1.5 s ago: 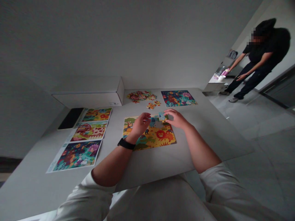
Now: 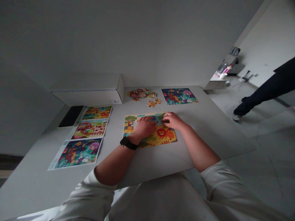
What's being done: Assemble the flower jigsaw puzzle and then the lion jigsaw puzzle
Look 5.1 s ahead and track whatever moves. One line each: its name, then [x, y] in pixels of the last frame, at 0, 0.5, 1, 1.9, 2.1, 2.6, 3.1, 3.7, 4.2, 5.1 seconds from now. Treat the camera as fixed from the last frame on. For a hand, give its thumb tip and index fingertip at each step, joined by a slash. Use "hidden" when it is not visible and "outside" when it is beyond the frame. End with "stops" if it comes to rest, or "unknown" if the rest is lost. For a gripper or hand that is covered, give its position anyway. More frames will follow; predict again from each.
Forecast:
orange-yellow puzzle piece: [152, 104] [152, 104] [152, 104] [152, 104] [152, 104] [151, 105] [158, 108] [144, 119] [140, 120] [133, 124]
left hand: [155, 127]/[157, 125] [159, 139]/[161, 129] [156, 134]/[158, 124] [137, 136]/[136, 122] [137, 136]/[136, 122] [137, 136]/[136, 121] [136, 125]/[136, 116] [141, 119]/[137, 116] [140, 119]/[135, 116] [127, 119]/[126, 116]
right hand: [164, 123]/[161, 122] [164, 126]/[162, 121] [163, 123]/[160, 120] [162, 121]/[161, 120] [161, 114]/[160, 112] [152, 108]/[152, 100] [159, 109]/[162, 107] [147, 121]/[150, 120] [147, 125]/[145, 116] [140, 126]/[138, 123]

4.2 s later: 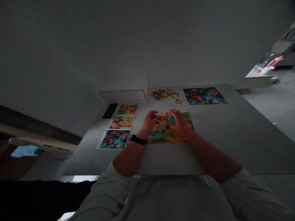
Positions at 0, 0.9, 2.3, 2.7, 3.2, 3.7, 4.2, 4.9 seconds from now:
orange-yellow puzzle piece: [163, 117] [155, 120] [158, 122] stops
left hand: [162, 116]/[157, 114] [150, 116]/[150, 113] [157, 128]/[158, 119] [156, 135]/[158, 120] [158, 129]/[159, 120] [152, 118]/[155, 115] [153, 118]/[155, 114] [158, 118]/[159, 113]
right hand: [168, 122]/[167, 114] [161, 123]/[159, 120] [169, 123]/[166, 115] [184, 132]/[180, 119] [182, 116]/[182, 114] [179, 103]/[177, 99] [180, 106]/[179, 100] [177, 105]/[180, 105]

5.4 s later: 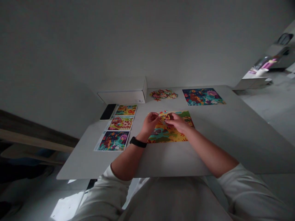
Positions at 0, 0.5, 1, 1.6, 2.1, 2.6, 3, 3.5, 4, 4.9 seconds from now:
lion jigsaw puzzle: [170, 126] [170, 126] [170, 126] [170, 126] [170, 126] [170, 126] [170, 126] [170, 126] [192, 128] [212, 116]
orange-yellow puzzle piece: [164, 117] [164, 117] [164, 120] [164, 122] [165, 122] [178, 118] [190, 115] [205, 110] stops
left hand: [162, 117]/[157, 116] [163, 119]/[159, 117] [154, 116]/[154, 113] [159, 123]/[161, 120] [160, 125]/[162, 122] [165, 130]/[168, 124] [167, 133]/[169, 126] [150, 139]/[154, 131] [175, 141]/[177, 134] [201, 130]/[201, 124]
right hand: [164, 120]/[166, 117] [169, 123]/[165, 115] [171, 122]/[168, 118] [170, 123]/[166, 121] [169, 123]/[166, 122] [170, 125]/[167, 123] [170, 127]/[168, 126] [182, 138]/[178, 130] [206, 142]/[201, 132] [229, 130]/[224, 122]

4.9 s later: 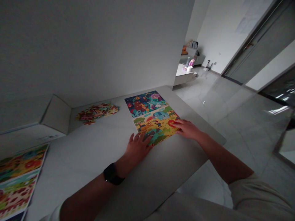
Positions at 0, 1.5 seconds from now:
left hand: [151, 145]/[151, 137] [129, 136]/[128, 127]
right hand: [176, 131]/[171, 124] [159, 123]/[155, 119]

